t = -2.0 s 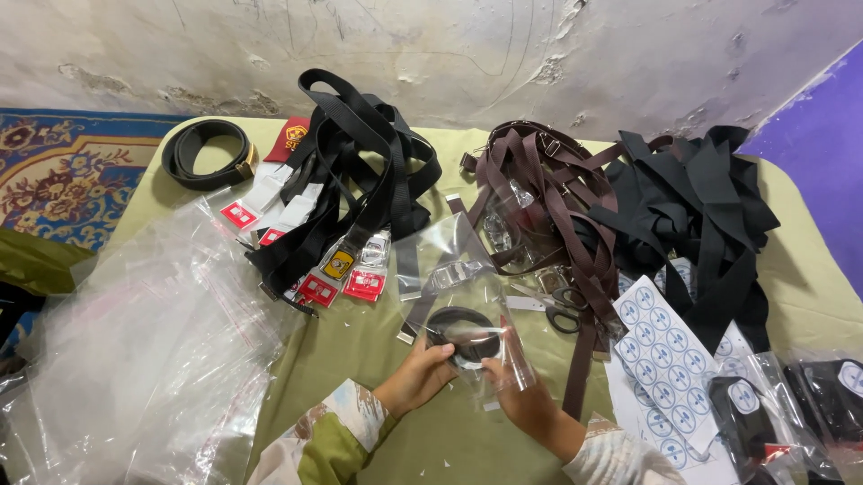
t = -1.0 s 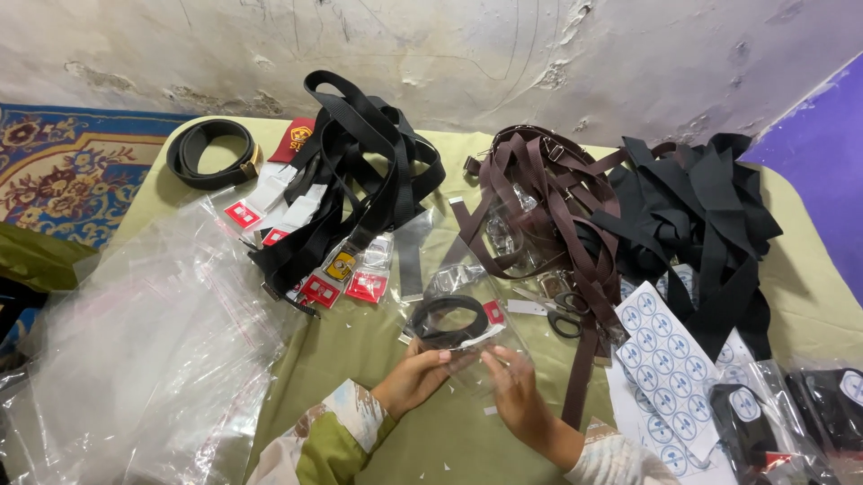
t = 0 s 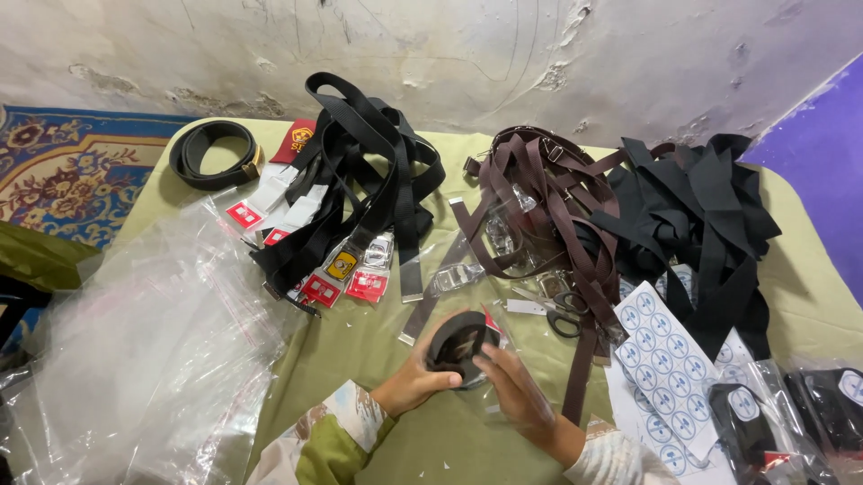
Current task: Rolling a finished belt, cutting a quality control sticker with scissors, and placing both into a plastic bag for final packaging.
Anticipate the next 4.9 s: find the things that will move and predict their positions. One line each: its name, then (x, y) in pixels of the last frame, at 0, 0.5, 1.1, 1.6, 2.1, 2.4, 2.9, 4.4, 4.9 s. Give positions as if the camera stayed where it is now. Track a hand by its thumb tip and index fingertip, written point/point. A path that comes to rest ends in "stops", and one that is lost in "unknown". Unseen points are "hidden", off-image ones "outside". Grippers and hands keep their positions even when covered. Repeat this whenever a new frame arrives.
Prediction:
rolled black belt with red tag: (461, 346) (463, 339) (470, 343) (463, 336) (465, 333) (466, 335) (471, 346) (438, 364) (446, 360)
clear plastic bag: (492, 361) (494, 359) (498, 367) (490, 372) (496, 372) (497, 374) (501, 378) (492, 387) (492, 385)
left hand: (463, 382)/(466, 311) (456, 375)/(464, 314) (477, 413)/(488, 365) (456, 380)/(458, 301) (461, 383)/(462, 326) (453, 400)/(470, 341) (384, 369)/(451, 307) (428, 354)/(452, 316) (433, 373)/(450, 308)
right hand: (490, 378)/(478, 359) (480, 386)/(469, 359) (488, 388)/(492, 381) (481, 399)/(464, 378) (466, 388)/(469, 354) (469, 392)/(461, 372) (488, 388)/(479, 388) (485, 397)/(457, 390) (475, 396)/(460, 370)

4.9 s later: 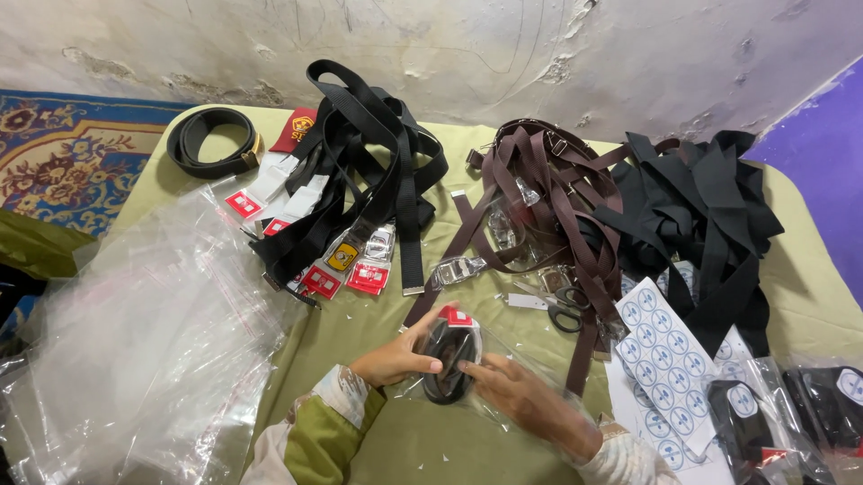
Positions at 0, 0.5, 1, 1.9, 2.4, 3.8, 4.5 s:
rolled black belt with red tag: (450, 357) (453, 357) (454, 351) (426, 318) (432, 316) (490, 364) (479, 314)
clear plastic bag: (496, 383) (499, 383) (503, 381) (489, 332) (510, 306) (523, 312) (523, 299)
left hand: (437, 370)/(455, 305) (439, 369)/(455, 312) (444, 373)/(452, 314) (414, 333)/(429, 286) (414, 329)/(432, 295) (453, 342)/(452, 340) (427, 316)/(424, 318)
right hand: (479, 394)/(464, 367) (493, 391)/(463, 386) (494, 391)/(464, 373) (539, 383)/(510, 370) (492, 378)/(488, 332) (556, 337)/(525, 310) (540, 342)/(528, 320)

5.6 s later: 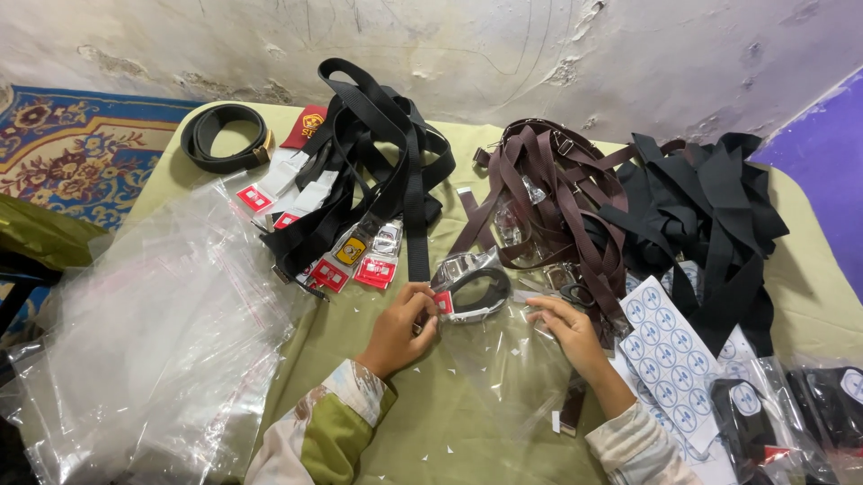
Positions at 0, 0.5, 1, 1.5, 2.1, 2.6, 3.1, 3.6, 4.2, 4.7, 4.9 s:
rolled black belt with red tag: (476, 294) (475, 299) (478, 301) (478, 301) (478, 301) (478, 301) (478, 301) (485, 295) (495, 294) (505, 292) (509, 291)
clear plastic bag: (512, 344) (510, 348) (514, 351) (514, 351) (514, 351) (514, 351) (514, 351) (531, 351) (568, 305) stops
black-handled scissors: (573, 296) (573, 296) (573, 296) (566, 306) (591, 301) (662, 331) (650, 358) (680, 378) (525, 392) (520, 344) (525, 367)
white sheet of round blue stickers: (670, 362) (670, 362) (670, 362) (670, 362) (670, 362) (667, 348) (681, 344) (673, 299) (491, 331) (471, 313) (470, 340)
left hand: (434, 321)/(431, 315) (446, 322)/(439, 321) (347, 275)/(343, 255) (311, 346)/(272, 305) (308, 328)/(278, 296) (320, 313)/(303, 295) (360, 312)/(352, 288) (467, 337)/(486, 316) (495, 346)/(506, 314) (472, 360)/(480, 305) (420, 326)/(464, 317)
right hand: (544, 313)/(528, 300) (575, 338)/(562, 317) (582, 315)/(565, 288) (566, 317)/(568, 280) (591, 317)/(590, 280) (647, 343)/(663, 308) (639, 369)/(662, 339) (668, 352)/(697, 350) (502, 392)/(506, 401) (519, 330)/(512, 326) (516, 351)/(517, 348)

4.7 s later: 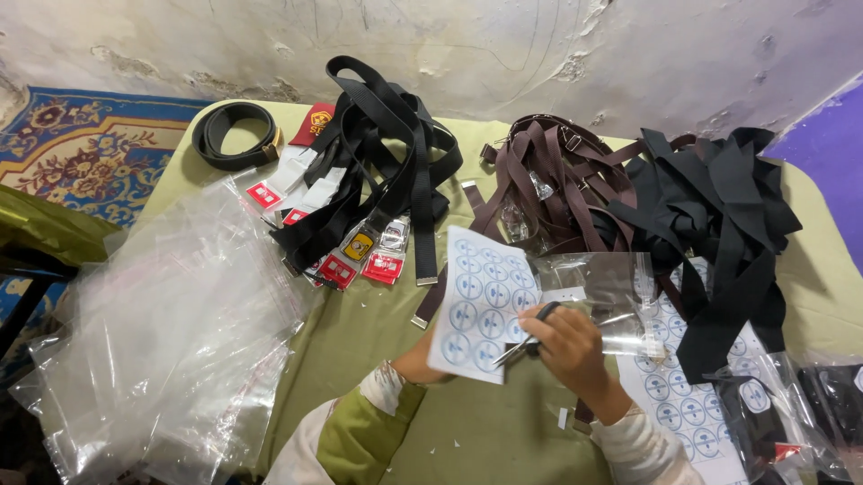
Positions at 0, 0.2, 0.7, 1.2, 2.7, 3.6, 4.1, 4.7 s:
black-handled scissors: (530, 337) (536, 360) (520, 365) (500, 383) (511, 382) stops
white sheet of round blue stickers: (483, 304) (481, 333) (442, 291) (446, 293) (451, 300) stops
left hand: (480, 354)/(489, 299) (428, 320)/(472, 312) (433, 316)/(444, 297) (436, 319)/(440, 296) (439, 325)/(445, 306) stops
right hand: (528, 324)/(521, 320) (524, 345)/(525, 343) (513, 367)/(498, 335) (492, 396)/(484, 384) (495, 385)/(494, 386) (495, 383)/(491, 381) stops

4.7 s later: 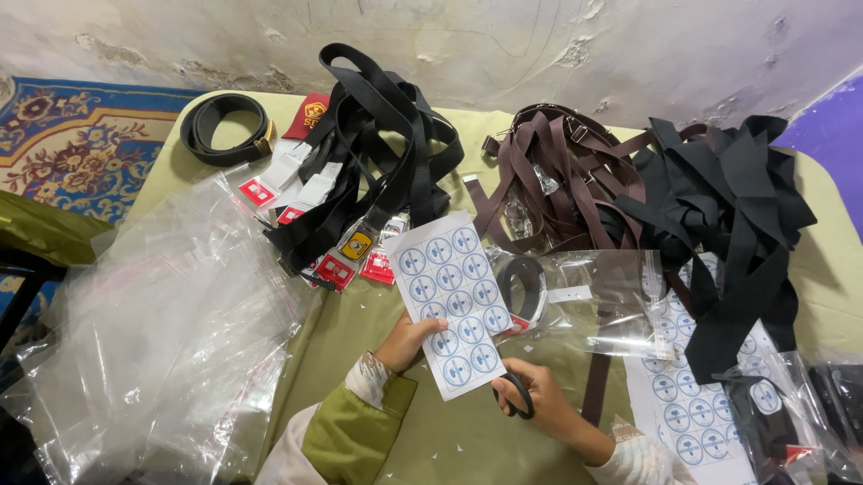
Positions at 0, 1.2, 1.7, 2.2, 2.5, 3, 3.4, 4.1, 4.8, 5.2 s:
white sheet of round blue stickers: (449, 302) (452, 302) (464, 312) stops
left hand: (438, 327)/(443, 306) (439, 328)/(447, 310) (448, 340)/(455, 316) (452, 343)/(459, 320) (450, 342)/(457, 320) (449, 341)/(457, 318) (449, 341)/(456, 315) (448, 344)/(456, 327) (450, 346)/(457, 319) (452, 347)/(461, 320)
right hand: (495, 384)/(488, 381) (503, 387)/(502, 392) (508, 384)/(501, 389) (506, 380)/(498, 391) (503, 380)/(504, 392) (500, 380)/(499, 387) stops

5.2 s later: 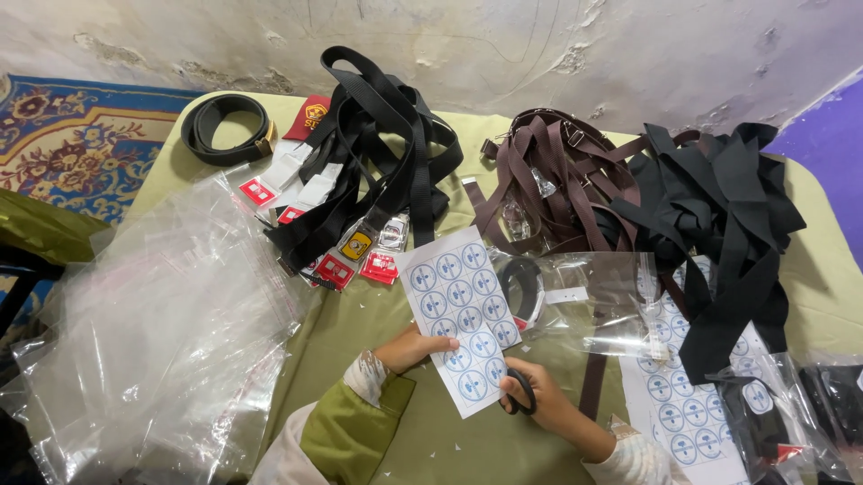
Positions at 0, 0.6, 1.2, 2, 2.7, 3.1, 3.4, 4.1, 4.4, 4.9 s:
black-handled scissors: (514, 381) (502, 381) (535, 376) (545, 370) (493, 397) (494, 392) stops
white sheet of round blue stickers: (458, 317) (455, 326) (467, 356) (498, 309) stops
left hand: (449, 347)/(458, 321) (435, 337)/(449, 313) (443, 355)/(456, 333) (462, 353)/(478, 354) (459, 335)/(462, 345) (463, 346)/(462, 350) (463, 347)/(467, 342) (463, 349)/(471, 328) stops
right hand: (501, 382)/(496, 386) (501, 395)/(487, 392) (509, 377)/(508, 354) (525, 355)/(531, 342) (489, 404)/(477, 407) (490, 398)/(477, 400) stops

